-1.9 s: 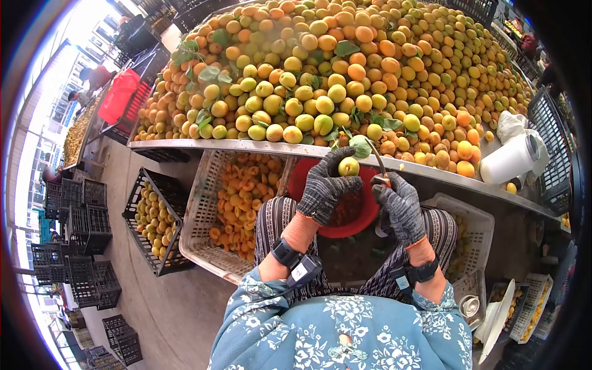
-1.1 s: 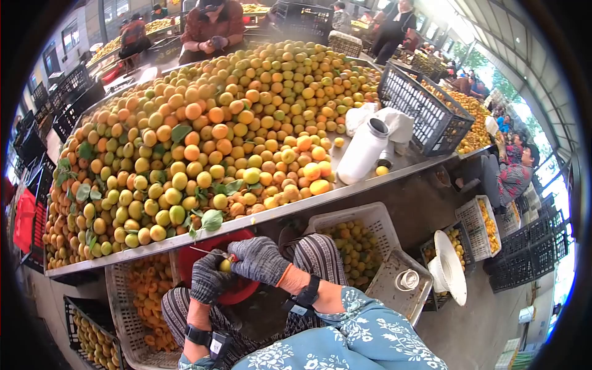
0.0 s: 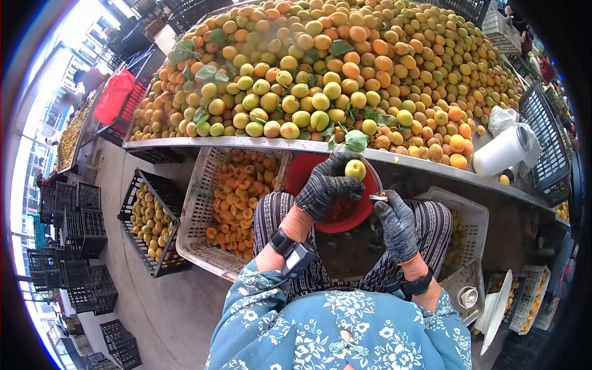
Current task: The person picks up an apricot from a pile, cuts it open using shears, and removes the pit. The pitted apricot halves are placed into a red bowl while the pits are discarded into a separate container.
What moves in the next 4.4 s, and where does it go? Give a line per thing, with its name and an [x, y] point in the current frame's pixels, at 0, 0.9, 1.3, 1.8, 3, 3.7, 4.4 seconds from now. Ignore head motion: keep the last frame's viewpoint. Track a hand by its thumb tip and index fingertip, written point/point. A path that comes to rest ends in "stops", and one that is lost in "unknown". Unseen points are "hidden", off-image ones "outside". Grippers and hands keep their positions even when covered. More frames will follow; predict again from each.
curved knife with red handle: [381, 192] [371, 197] [367, 187] [367, 187] [368, 192] [366, 183] [360, 193]
yellow-green apricot: [355, 170] [352, 168] [357, 174] [361, 174] [363, 178] [362, 177] [359, 182]
left hand: [359, 182]/[359, 159] [360, 180]/[358, 159] [364, 180]/[363, 167] [351, 165]/[359, 168] [357, 164]/[366, 176] [374, 179]/[370, 177] [359, 165]/[361, 170]
right hand: [376, 203]/[373, 198] [367, 203]/[369, 199] [364, 195]/[364, 188] [363, 195]/[367, 181] [364, 199]/[368, 187] [365, 197]/[369, 187] [360, 203]/[366, 190]

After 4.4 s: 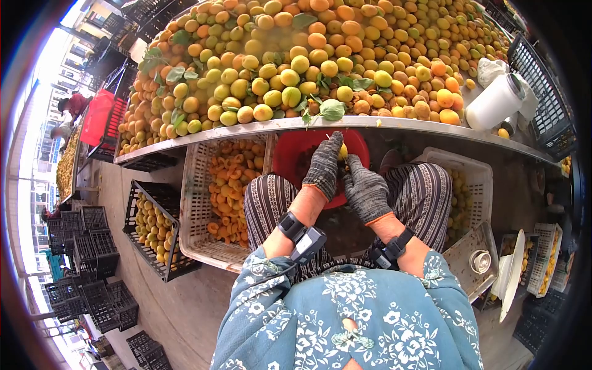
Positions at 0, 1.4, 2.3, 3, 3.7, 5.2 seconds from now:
curved knife with red handle: [344, 164] [379, 138] [420, 113] [408, 107] [405, 110] [344, 143]
yellow-green apricot: [341, 152] [351, 157] [344, 166] [357, 173] [356, 177] [337, 167]
left hand: [337, 134]/[341, 139] [340, 139]/[353, 153] [332, 135]/[354, 151] [350, 146]/[361, 155] [360, 145]/[367, 153] [330, 139]/[342, 148]
right hand: [346, 174]/[351, 159] [362, 161]/[356, 146] [395, 118]/[387, 116] [387, 107]/[382, 109] [384, 114]/[379, 114] [339, 156]/[340, 145]

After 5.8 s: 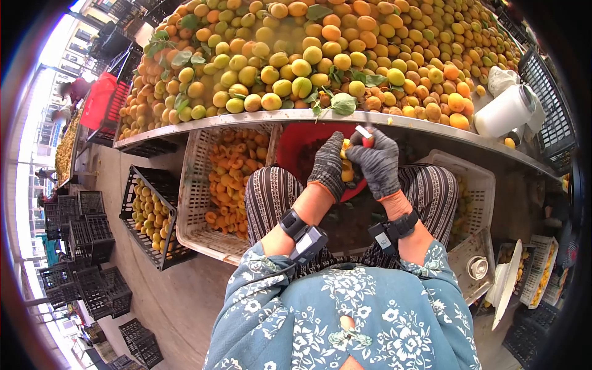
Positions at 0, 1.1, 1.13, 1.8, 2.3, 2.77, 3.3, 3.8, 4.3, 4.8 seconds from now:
curved knife with red handle: [366, 132] [377, 135] [378, 134] [413, 68] [381, 94] [379, 140] [368, 155] [368, 157] [377, 165] [382, 169]
yellow-green apricot: [347, 159] [341, 153] [333, 150] hidden hidden hidden hidden hidden hidden hidden
greenish apricot: [395, 77] [395, 77] [395, 77] [398, 76] [363, 105] [338, 132] [343, 135] [351, 142] [356, 150] [360, 152]
left hand: [335, 130]/[350, 137] [333, 123]/[341, 134] [323, 122]/[332, 133] [208, 119]/[215, 120] [334, 106]/[357, 120] [342, 145]/[338, 115] [348, 149]/[346, 119] [354, 144]/[358, 131] [354, 146]/[363, 144] [355, 143]/[369, 149]
right hand: [350, 150]/[352, 144] [365, 146]/[365, 145] [364, 147]/[364, 145] [405, 79]/[414, 70] [364, 116]/[364, 89] [378, 151]/[376, 149] [366, 163]/[365, 164] [366, 166]/[368, 150] [374, 176]/[377, 167] [378, 180]/[378, 180]

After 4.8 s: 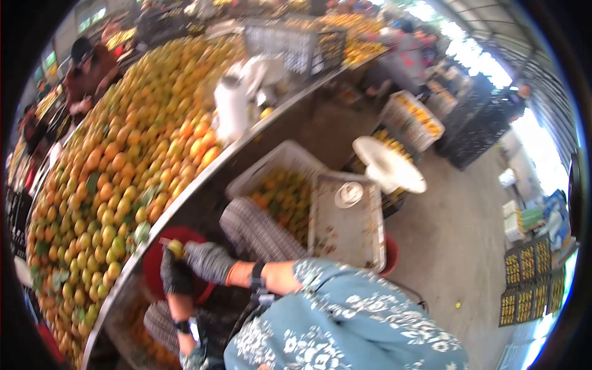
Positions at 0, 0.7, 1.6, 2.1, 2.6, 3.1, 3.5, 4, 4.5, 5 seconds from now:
greenish apricot: [175, 249] [166, 255] [163, 247] [163, 250] [167, 251] [161, 254] [175, 247] [166, 251] stops
left hand: [164, 249]/[176, 243] [156, 253]/[159, 248] [162, 245]/[163, 240] [153, 250]/[164, 246] [162, 250]/[165, 246] [151, 250]/[157, 248] [168, 243]/[173, 244] [150, 247]/[164, 247] stops
right hand: [185, 256]/[189, 255] [175, 259]/[178, 254] [179, 252]/[179, 248] [172, 258]/[174, 253] [176, 255]/[180, 255] [177, 256]/[181, 255] [182, 252]/[184, 251] [176, 257]/[181, 256] stops

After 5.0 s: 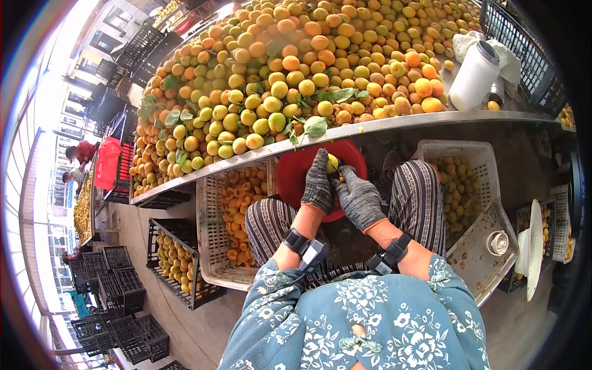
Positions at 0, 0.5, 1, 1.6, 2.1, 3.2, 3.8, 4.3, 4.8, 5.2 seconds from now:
left hand: [319, 151]/[331, 156] [331, 155]/[336, 150] [317, 148]/[332, 157] [327, 151]/[334, 153] [331, 152]/[338, 152] [329, 164]/[331, 152] [336, 175]/[334, 155] [332, 168]/[338, 151] [332, 174]/[333, 164] [339, 171]/[337, 161]

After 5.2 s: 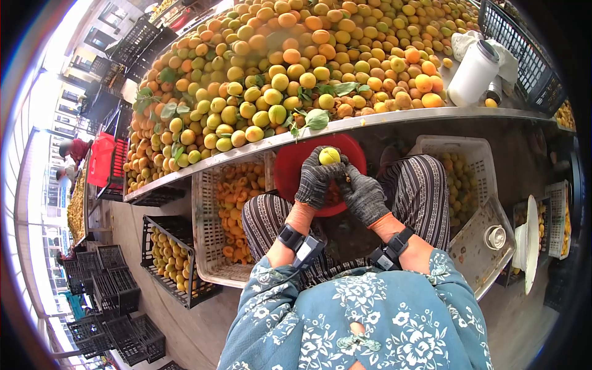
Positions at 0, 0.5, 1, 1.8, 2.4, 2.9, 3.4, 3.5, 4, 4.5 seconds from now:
curved knife with red handle: [345, 175] [337, 177] [337, 179] [343, 170] [343, 172] [343, 172] [355, 168] [368, 156] [362, 149] [386, 139]
greenish apricot: [329, 157] [330, 163] [331, 166] [334, 159] [335, 159] [336, 161] [318, 153] [324, 156] [347, 170] [350, 158]
left hand: [343, 163]/[340, 153] [327, 147]/[330, 150] [327, 151]/[331, 156] [329, 142]/[336, 146] [327, 143]/[337, 152] [329, 146]/[333, 148] [311, 140]/[322, 145] [317, 143]/[330, 150] [341, 157]/[355, 160] [324, 151]/[343, 150]
right hand: [341, 179]/[345, 171] [339, 184]/[344, 175] [341, 182]/[344, 179] [342, 177]/[348, 170] [341, 176]/[346, 169] [340, 178]/[344, 170] [347, 182]/[352, 173] [352, 176]/[359, 161] [349, 182]/[345, 157] [370, 165]/[361, 147]

